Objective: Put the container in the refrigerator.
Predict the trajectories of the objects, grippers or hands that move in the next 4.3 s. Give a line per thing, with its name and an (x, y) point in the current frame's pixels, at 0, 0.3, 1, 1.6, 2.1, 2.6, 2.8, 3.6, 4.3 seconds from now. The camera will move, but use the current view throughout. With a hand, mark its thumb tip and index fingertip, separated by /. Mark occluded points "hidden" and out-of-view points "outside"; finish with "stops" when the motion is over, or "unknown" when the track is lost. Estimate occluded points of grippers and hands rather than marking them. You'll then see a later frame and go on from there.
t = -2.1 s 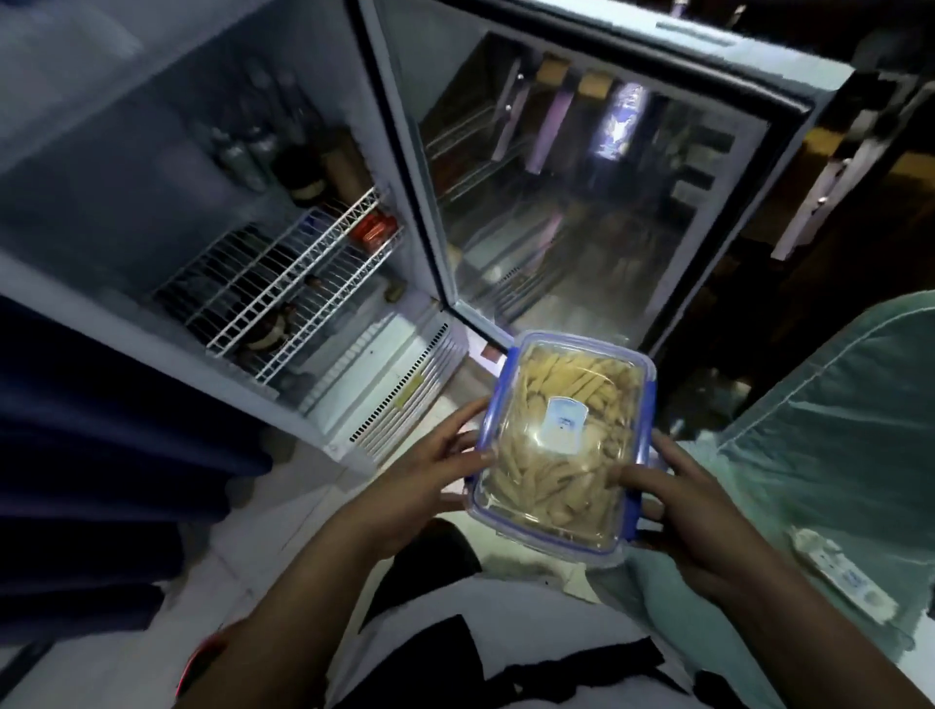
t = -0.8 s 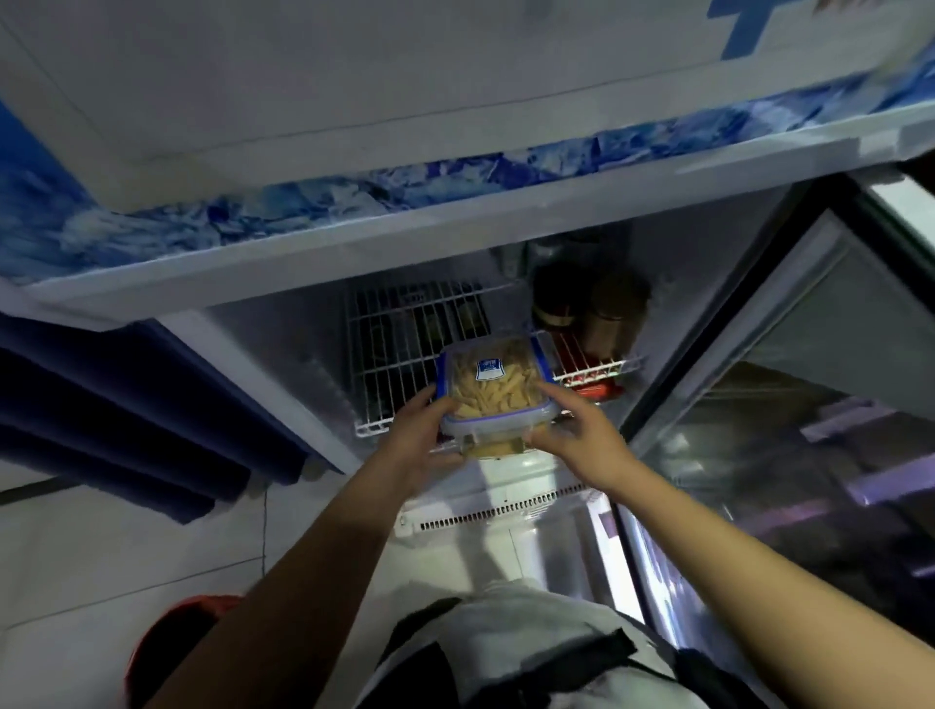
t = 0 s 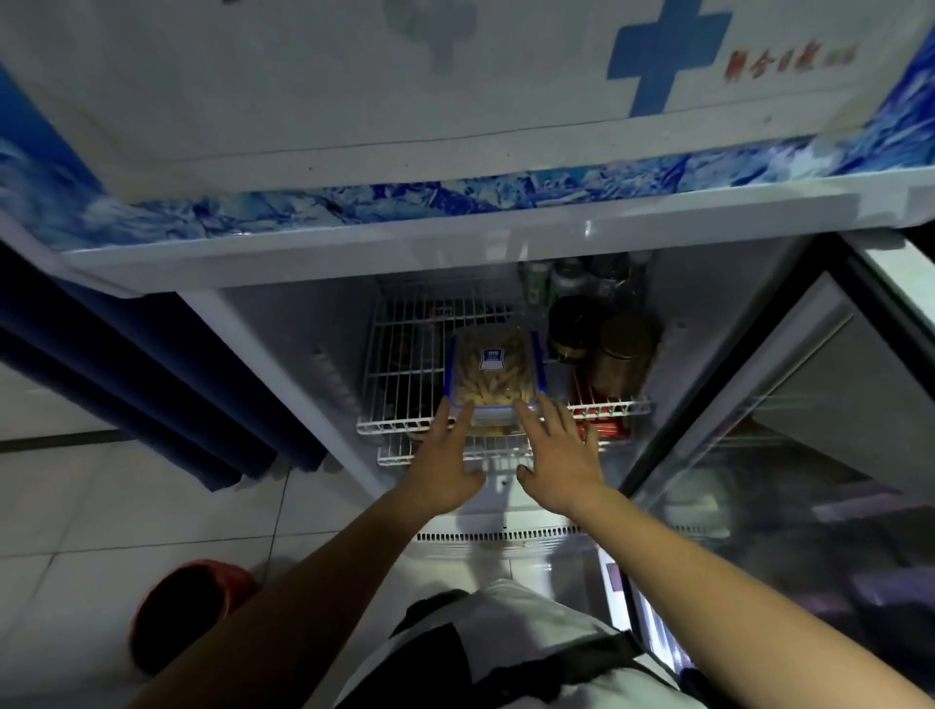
blue-clip container of yellow food strips: (492, 371) (502, 355) (504, 355) stops
left hand: (484, 470)/(470, 398) (481, 459)/(481, 382) (493, 456)/(484, 387) (420, 543)/(397, 472) outside outside outside unknown
right hand: (515, 462)/(519, 394) (525, 448)/(529, 381) (528, 445)/(534, 385) (469, 509)/(483, 450) outside/(124, 680) outside outside unknown

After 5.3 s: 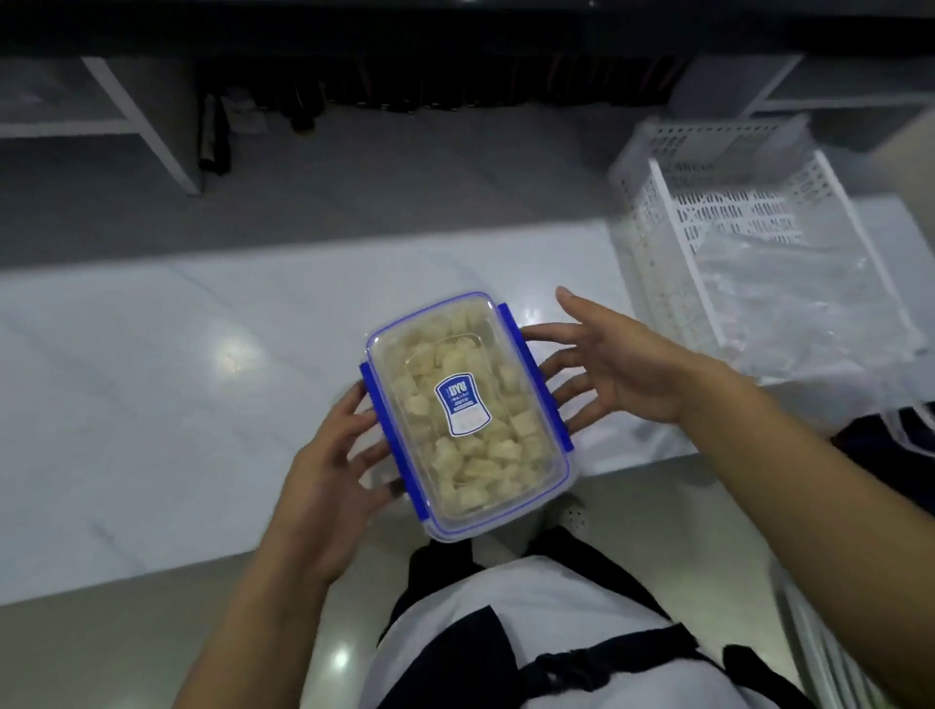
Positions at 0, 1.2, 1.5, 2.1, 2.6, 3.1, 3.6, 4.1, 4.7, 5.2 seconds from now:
blue-clip container of pale food cubes: (466, 414) outside outside outside outside outside outside outside outside outside
left hand: (381, 415)/(389, 374) outside outside outside outside outside outside outside outside outside
right hand: (550, 291)/(513, 338) outside outside outside outside outside outside outside outside outside

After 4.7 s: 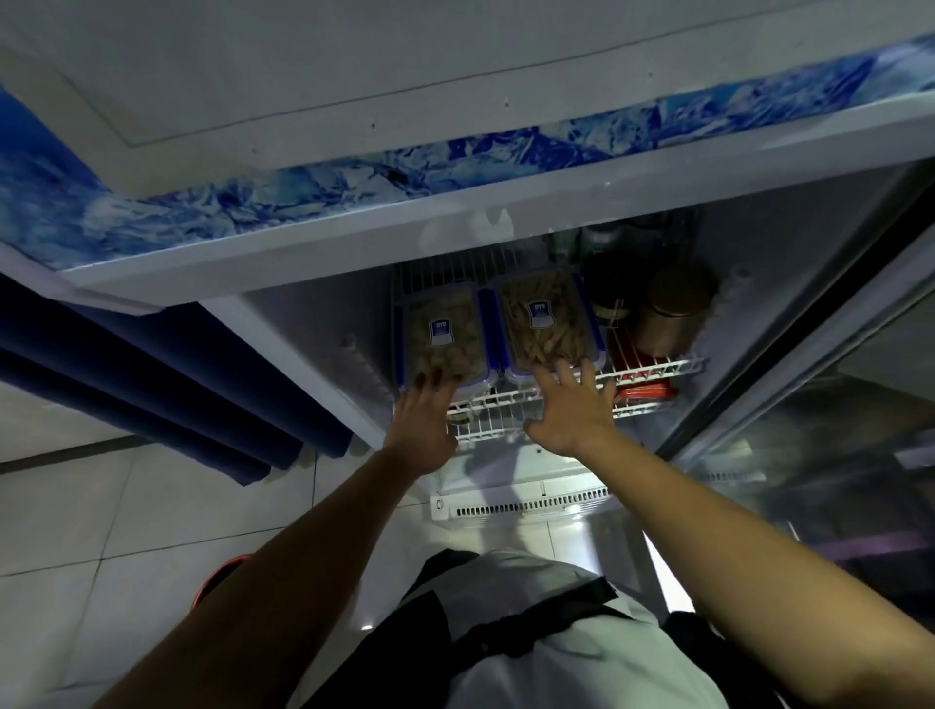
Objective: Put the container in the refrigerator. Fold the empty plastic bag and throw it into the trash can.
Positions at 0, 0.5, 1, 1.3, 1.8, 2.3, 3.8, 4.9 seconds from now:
glass refrigerator door: (833, 475) (833, 475) (833, 475) (833, 475) outside outside (471, 443) outside
left hand: (448, 434)/(452, 367) (462, 454)/(459, 378) (418, 596)/(419, 503) (472, 669)/(487, 558) outside unknown
right hand: (522, 421)/(535, 361) (526, 449)/(537, 382) (515, 606)/(547, 523) outside unknown

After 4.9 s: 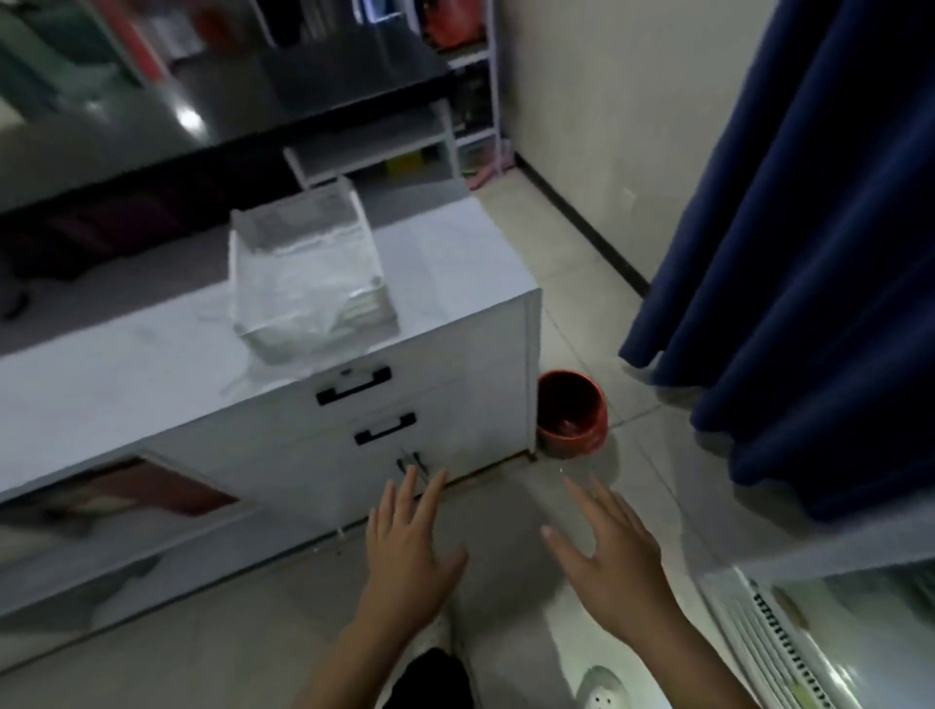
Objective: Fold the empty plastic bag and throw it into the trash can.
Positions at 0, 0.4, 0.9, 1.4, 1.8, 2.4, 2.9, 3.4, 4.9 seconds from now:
clear plastic bag: (307, 300) (307, 300) (307, 300) (307, 300) (304, 310) (324, 329) (310, 329) (323, 324) (244, 330)
left hand: (463, 538)/(439, 463) (289, 511)/(258, 457) (232, 387)/(194, 342) (218, 311)/(220, 299) (207, 362)/(205, 349) (181, 331)/(173, 314) (196, 314)/(197, 303) (183, 344)/(179, 327) (83, 343)/(82, 325)
right hand: (546, 522)/(563, 470) (362, 475)/(386, 430) (319, 369)/(326, 315) (299, 250)/(298, 228) (297, 263)/(302, 262) (339, 257)/(342, 251) (308, 259)/(289, 258) (282, 267)/(261, 252) (247, 259)/(245, 257)

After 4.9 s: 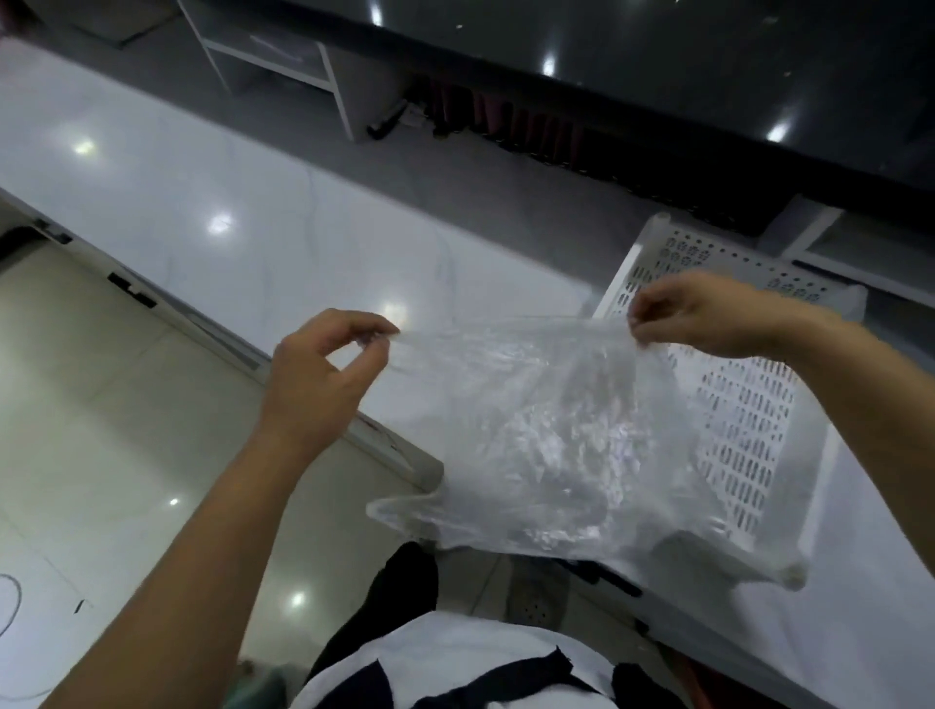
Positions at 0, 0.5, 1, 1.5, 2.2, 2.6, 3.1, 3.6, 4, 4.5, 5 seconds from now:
clear plastic bag: (548, 436) (380, 311) (383, 317) (390, 321) (392, 324) (383, 319) (383, 322) (395, 335) (388, 330) (397, 328) (393, 316)
left hand: (387, 347)/(402, 338) (220, 190)/(237, 156) (388, 297)/(394, 264) (389, 305)/(393, 270) (407, 263)/(407, 233) (400, 293)/(403, 255) (345, 312)/(334, 273) (404, 253)/(417, 229) (381, 238)/(385, 214) (407, 255)/(405, 255) (412, 247)/(414, 248)
right hand: (636, 343)/(638, 344) (451, 259)/(444, 257) (435, 260)/(439, 226) (411, 322)/(446, 289) (411, 325)/(448, 291) (415, 292)/(441, 260) (425, 284)/(460, 256) (433, 284)/(462, 257) (432, 281)/(458, 255) (479, 291)/(474, 290) (406, 296)/(438, 265)

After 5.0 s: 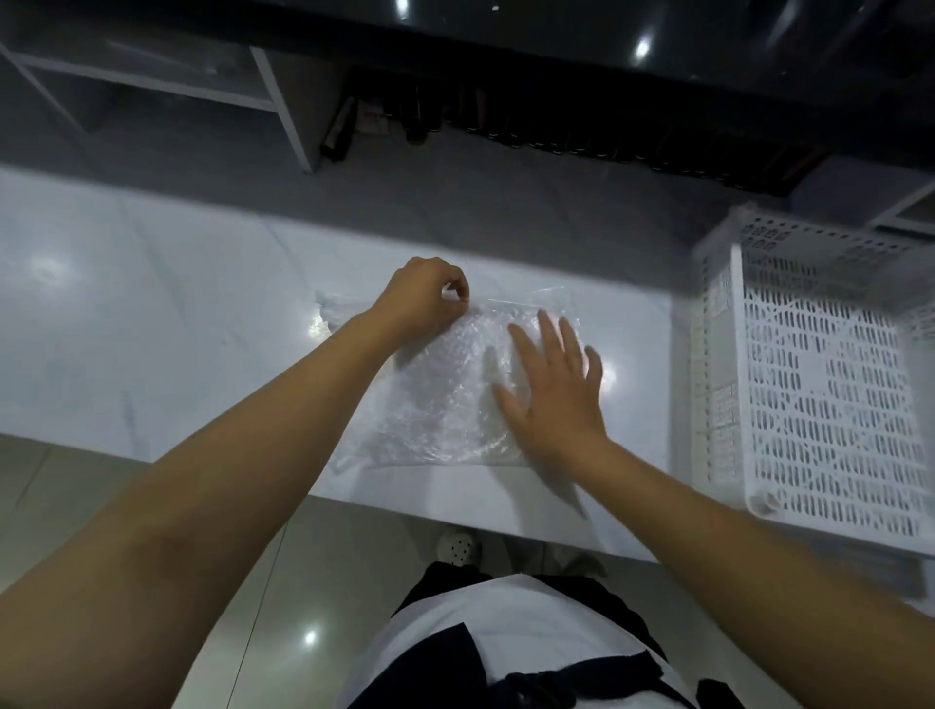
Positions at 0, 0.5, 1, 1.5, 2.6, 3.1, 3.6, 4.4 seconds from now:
clear plastic bag: (453, 384) (451, 376) (449, 377) (449, 385) (425, 434) (438, 432) (449, 429) (426, 449)
left hand: (463, 301)/(464, 301) (460, 298)/(463, 293) (466, 329)/(473, 293) (471, 338)/(470, 339) (494, 411)/(488, 361) (377, 400)/(355, 354) (367, 395)/(337, 349) (408, 388)/(392, 408)
right hand: (498, 373)/(517, 322) (459, 421)/(491, 364) (450, 472)/(468, 407) (446, 474)/(470, 404) (487, 438)/(514, 377) (512, 433)/(523, 380) (529, 424)/(555, 371) (491, 452)/(487, 399)

